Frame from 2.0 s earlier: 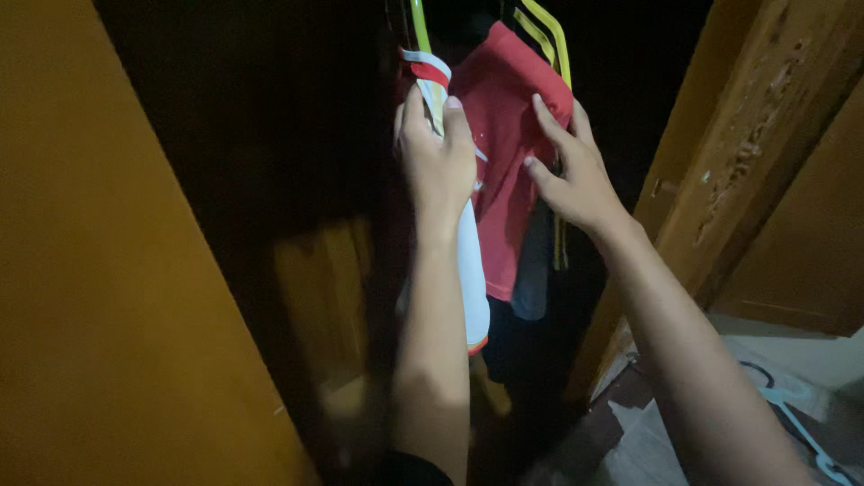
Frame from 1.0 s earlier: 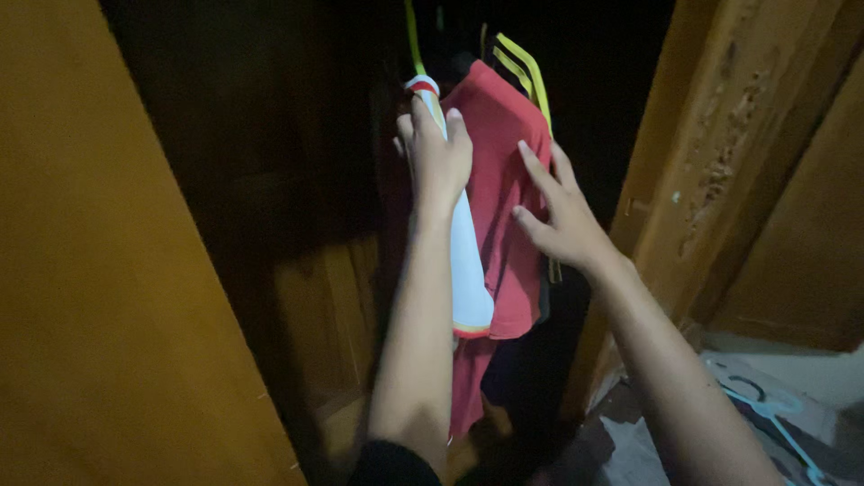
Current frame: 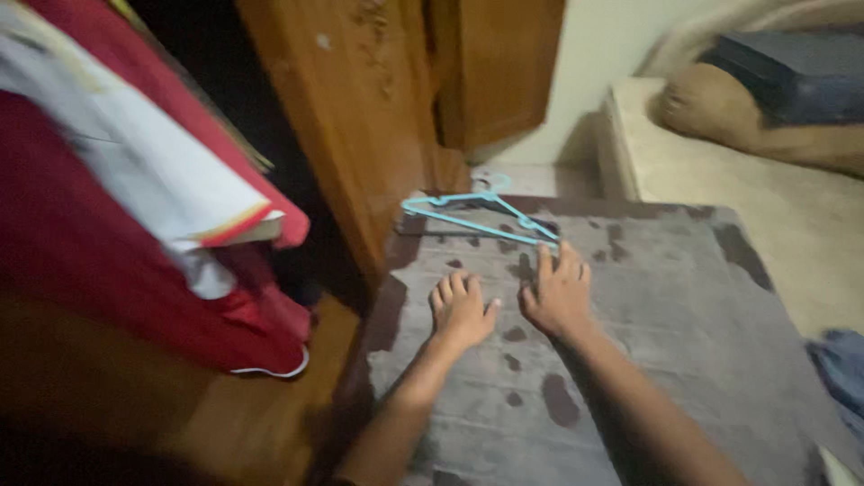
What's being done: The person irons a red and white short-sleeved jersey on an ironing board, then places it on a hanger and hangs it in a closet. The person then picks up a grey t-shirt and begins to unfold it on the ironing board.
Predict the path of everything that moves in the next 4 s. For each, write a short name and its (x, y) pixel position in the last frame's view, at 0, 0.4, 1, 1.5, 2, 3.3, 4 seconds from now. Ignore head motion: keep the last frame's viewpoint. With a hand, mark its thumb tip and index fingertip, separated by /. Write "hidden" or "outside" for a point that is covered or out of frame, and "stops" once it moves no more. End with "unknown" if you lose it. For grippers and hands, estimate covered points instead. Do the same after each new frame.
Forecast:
grey printed t-shirt: (842, 371) (842, 371) (842, 371) outside outside (762, 257) (667, 311)
left hand: (491, 298)/(475, 273) (539, 321)/(524, 287) (683, 359)/(688, 329) (823, 380)/(841, 357) outside (621, 239)/(629, 244) (562, 317)/(572, 310)
right hand: (527, 286)/(545, 243) (585, 313)/(581, 289) (778, 339)/(769, 320) outside outside (802, 181)/(782, 181) (668, 284)/(664, 276)

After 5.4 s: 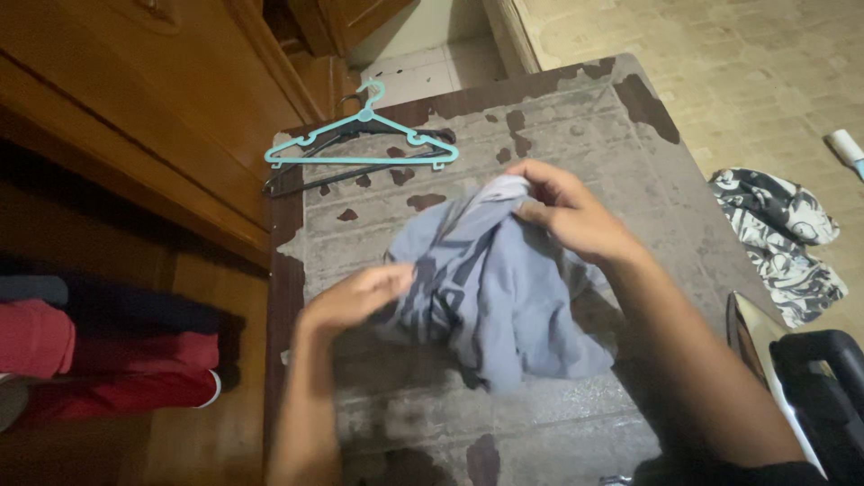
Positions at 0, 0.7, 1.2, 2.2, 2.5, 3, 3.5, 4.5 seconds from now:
grey printed t-shirt: (493, 283) (476, 266) (487, 288) (481, 282) (496, 372) (481, 290) (481, 306) (448, 256)
left hand: (407, 276)/(405, 290) (362, 276)/(359, 240) (407, 329)/(416, 285) (380, 254)/(372, 256) (383, 339)/(394, 330) (346, 247)/(320, 230) (262, 272)/(265, 261) (385, 232)/(387, 226)
right hand: (512, 213)/(499, 190) (545, 165)/(546, 160) (554, 212)/(546, 167) (537, 255)/(534, 224) (563, 313)/(534, 294) (585, 195)/(608, 169) (645, 164)/(636, 173) (503, 265)/(487, 240)

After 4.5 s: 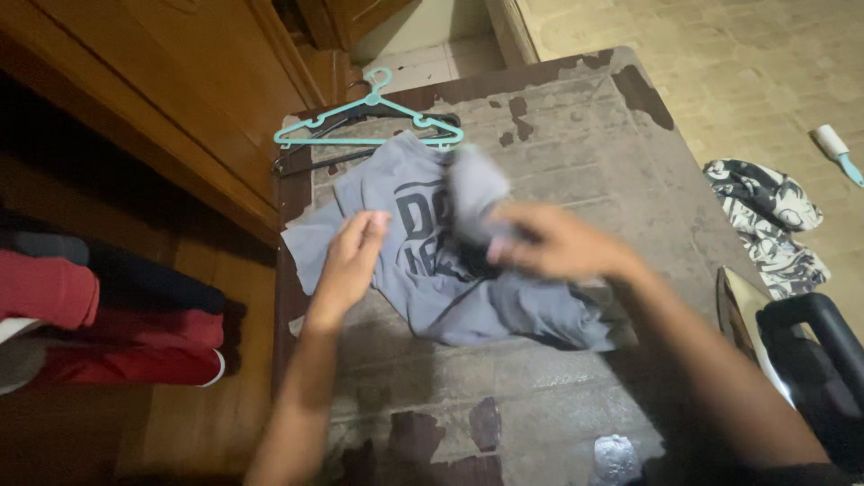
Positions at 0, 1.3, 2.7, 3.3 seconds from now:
grey printed t-shirt: (445, 250) (417, 291) (481, 271) (482, 269)
left hand: (383, 226)/(386, 221) (234, 291)/(242, 242) (373, 254)/(345, 224) (468, 406)/(422, 345)
right hand: (500, 257)/(484, 232) (579, 179)/(558, 166) (578, 180)/(604, 158) (520, 395)/(500, 349)

